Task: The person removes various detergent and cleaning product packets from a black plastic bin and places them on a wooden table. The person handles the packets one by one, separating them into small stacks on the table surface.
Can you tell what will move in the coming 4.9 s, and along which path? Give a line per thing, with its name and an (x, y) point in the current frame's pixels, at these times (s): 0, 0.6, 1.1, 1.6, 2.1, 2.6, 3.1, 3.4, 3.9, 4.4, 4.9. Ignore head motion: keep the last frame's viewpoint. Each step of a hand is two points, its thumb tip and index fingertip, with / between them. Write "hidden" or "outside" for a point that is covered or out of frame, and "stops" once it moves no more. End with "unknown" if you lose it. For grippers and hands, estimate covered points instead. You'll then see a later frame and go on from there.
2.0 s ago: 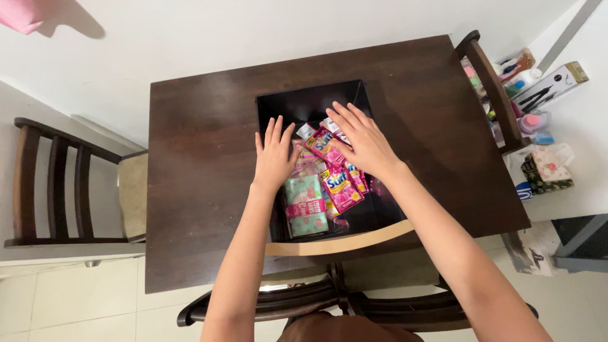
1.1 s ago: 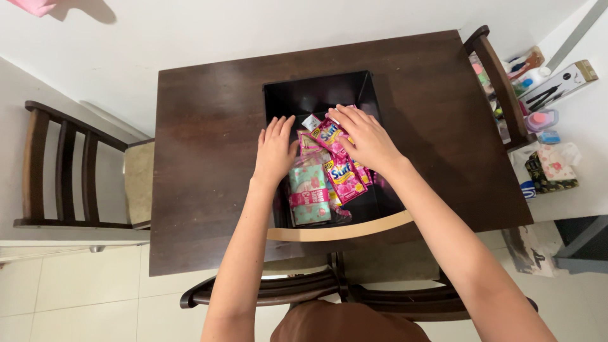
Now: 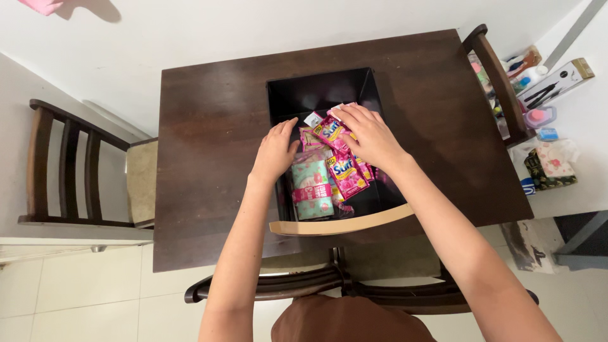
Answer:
mint green floral tissue pack: (312, 188) (312, 188) (312, 188) (311, 191) (319, 180) (321, 144) (323, 138) (331, 133) (329, 129) (317, 106) (241, 124)
clear plastic wrapper with pink label: (312, 189) (312, 189) (312, 189) (311, 193) (317, 181) (313, 142) (321, 136) (322, 134) (321, 128) (225, 143) (221, 181)
dark blue floral tissue pack: hidden hidden hidden hidden hidden (339, 178) (346, 190) stops
left hand: (298, 143)/(295, 118) (298, 146)/(296, 121) (305, 164)/(305, 143) (313, 187)/(303, 159) (312, 169)/(308, 148) (296, 135)/(294, 134) (307, 140)/(293, 135) (301, 138)/(283, 131) (301, 136)/(283, 113) (203, 157)/(189, 138) (200, 163)/(203, 166)
right hand: (343, 136)/(334, 110) (340, 137)/(331, 112) (337, 148)/(330, 121) (342, 151)/(334, 125) (344, 155)/(339, 135) (357, 128)/(350, 132) (344, 138)/(341, 126) (350, 134)/(349, 120) (354, 126)/(353, 113) (344, 104)/(343, 100) (263, 121)/(265, 115)

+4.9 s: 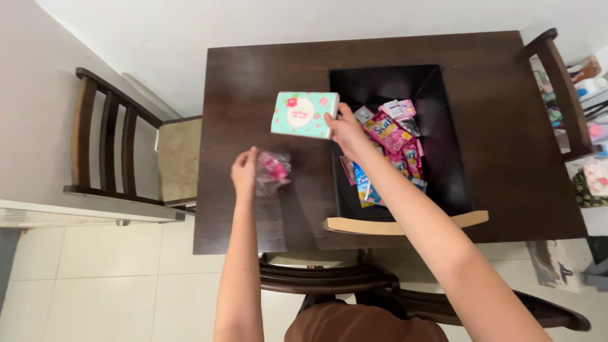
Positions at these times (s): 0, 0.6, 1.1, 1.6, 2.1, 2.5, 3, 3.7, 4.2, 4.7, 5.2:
mint green floral tissue pack: (304, 115) (280, 128) (266, 141) stops
clear plastic wrapper with pink label: (272, 171) (274, 165) (272, 169) (297, 89) (314, 88) (306, 82) stops
dark blue floral tissue pack: (378, 193) (378, 193) (378, 193) (378, 193) (378, 193) (390, 194) (381, 164) (364, 124) (261, 126) (258, 170) (257, 172)
left hand: (254, 150)/(254, 153) (256, 144)/(260, 144) (251, 155)/(241, 157) (286, 102)/(271, 94) (304, 95)/(302, 87) (302, 107)/(302, 83) (339, 131)/(339, 112) (346, 127)/(338, 121) (243, 139)/(231, 138) (241, 175)/(232, 173) (294, 182)/(286, 163)
right hand: (326, 114)/(327, 108) (314, 126)/(316, 112) (354, 124)/(349, 121) (386, 121)/(381, 119) (397, 141)/(394, 139) (398, 190)/(399, 175) (392, 156)/(386, 145) (387, 119)/(384, 100) (378, 121)/(377, 97) (375, 128)/(375, 113) (395, 128)/(393, 118)

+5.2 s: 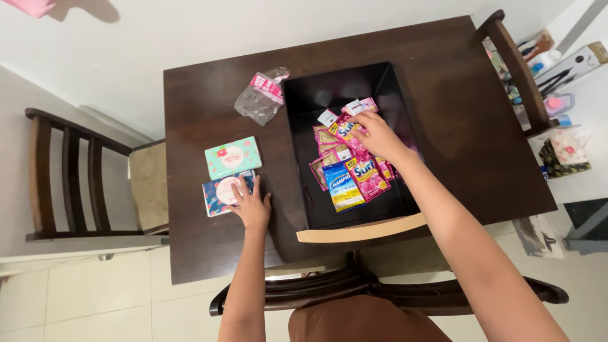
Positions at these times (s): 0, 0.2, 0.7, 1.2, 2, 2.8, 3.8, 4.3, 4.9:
pink Surf detergent sachet: (367, 177) (367, 177) (367, 181) (373, 157) (319, 130) (246, 165) (257, 165) (265, 166) (265, 166)
pink Surf detergent sachet: (349, 132) (349, 132) (349, 132) (349, 132) (349, 132) (349, 132) (335, 140) (338, 149) (343, 152)
left hand: (268, 196)/(257, 179) (263, 195)/(255, 178) (298, 141)/(300, 120) (346, 170)/(347, 154) (312, 145)/(304, 138) (250, 175)/(235, 167) (249, 169)/(237, 155) (293, 142)/(289, 124) (335, 155)/(330, 138)
right hand: (353, 133)/(350, 122) (360, 139)/(357, 129) (360, 179)/(350, 160) (371, 174)/(364, 171) (341, 118)/(343, 103) (319, 131)/(321, 129) (346, 163)/(343, 130) (351, 155)/(361, 134) (346, 161)/(350, 151)

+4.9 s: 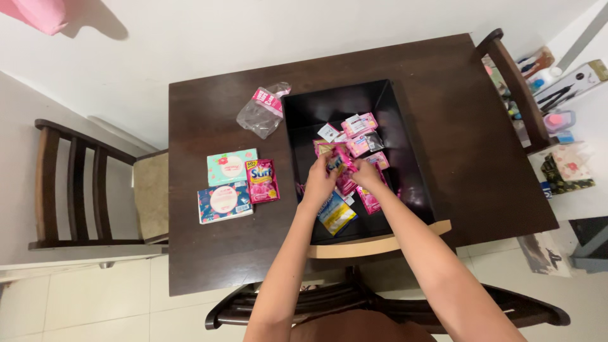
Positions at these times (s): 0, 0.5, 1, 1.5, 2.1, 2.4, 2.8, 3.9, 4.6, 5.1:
pink Surf detergent sachet: (344, 167) (342, 133) (260, 143) (262, 185) (278, 191) stops
pink Surf detergent sachet: (371, 194) (371, 194) (371, 194) (371, 194) (371, 194) (371, 194) (371, 194) (360, 161) (329, 132) (243, 153)
left hand: (335, 170)/(331, 153) (330, 151)/(322, 144) (252, 151)/(242, 140) (255, 187)/(249, 184) (260, 165)/(254, 152) (306, 153)/(305, 140) (353, 174)/(349, 161) (349, 149)/(350, 146) (322, 152)/(322, 146) (246, 172)/(240, 163)
right hand: (348, 175)/(351, 165) (355, 140)/(354, 130) (343, 140)/(339, 138) (350, 150)/(347, 149) (358, 147)/(354, 146) (362, 150)/(359, 149) (368, 170)/(367, 163) (361, 173)/(363, 160) (335, 149)/(334, 138) (325, 158)/(324, 156)

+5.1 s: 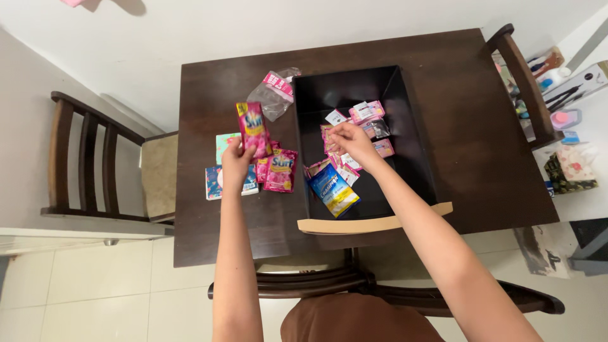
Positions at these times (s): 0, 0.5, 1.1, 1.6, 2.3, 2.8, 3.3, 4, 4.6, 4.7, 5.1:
pink Surf detergent sachet: (253, 129) (259, 172) stops
blue and yellow Champion sachet: (333, 190) (333, 190) (333, 190) (333, 190) (353, 179) (359, 142) (349, 131) (239, 163) (250, 193) stops
left hand: (254, 148)/(249, 139) (257, 183)/(247, 177) (287, 129)/(286, 115) (341, 164)/(336, 153) (343, 170)/(339, 156) (338, 125)/(330, 115) (338, 138)/(335, 134) (227, 165)/(219, 160) (236, 184)/(224, 176) (244, 165)/(234, 157) (301, 127)/(299, 116)
right hand: (332, 137)/(332, 135) (347, 143)/(346, 143) (371, 145)/(368, 145) (360, 155)/(360, 146) (355, 168)/(355, 154) (362, 149)/(362, 144) (354, 136)/(352, 131) (337, 138)/(334, 140) (348, 144)/(345, 147) (351, 144)/(348, 147) (359, 143)/(357, 142)

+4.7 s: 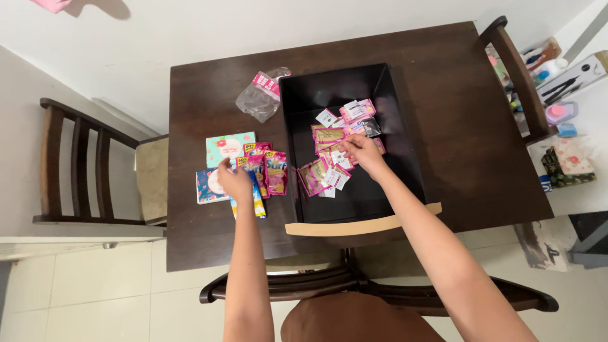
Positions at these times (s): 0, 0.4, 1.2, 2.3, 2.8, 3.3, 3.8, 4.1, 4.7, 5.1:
gold sachet with pink border: (314, 176) (314, 176) (314, 176) (342, 157) (344, 127) (338, 134) (282, 114) (237, 148) (239, 159) (239, 159)
left hand: (238, 167)/(227, 159) (293, 128)/(290, 117) (335, 149)/(334, 135) (337, 165)/(334, 156) (335, 135)/(333, 127) (330, 142)/(328, 139) (272, 124)/(271, 123) (233, 153)/(230, 154) (276, 136)/(275, 124) (337, 165)/(334, 153)
right hand: (345, 144)/(342, 146) (352, 142)/(350, 142) (355, 145)/(356, 135) (357, 150)/(357, 141) (354, 146)/(360, 131) (345, 144)/(344, 129) (330, 138)/(328, 135) (333, 140)/(331, 139) (335, 147)/(335, 145) (343, 154)/(343, 149)

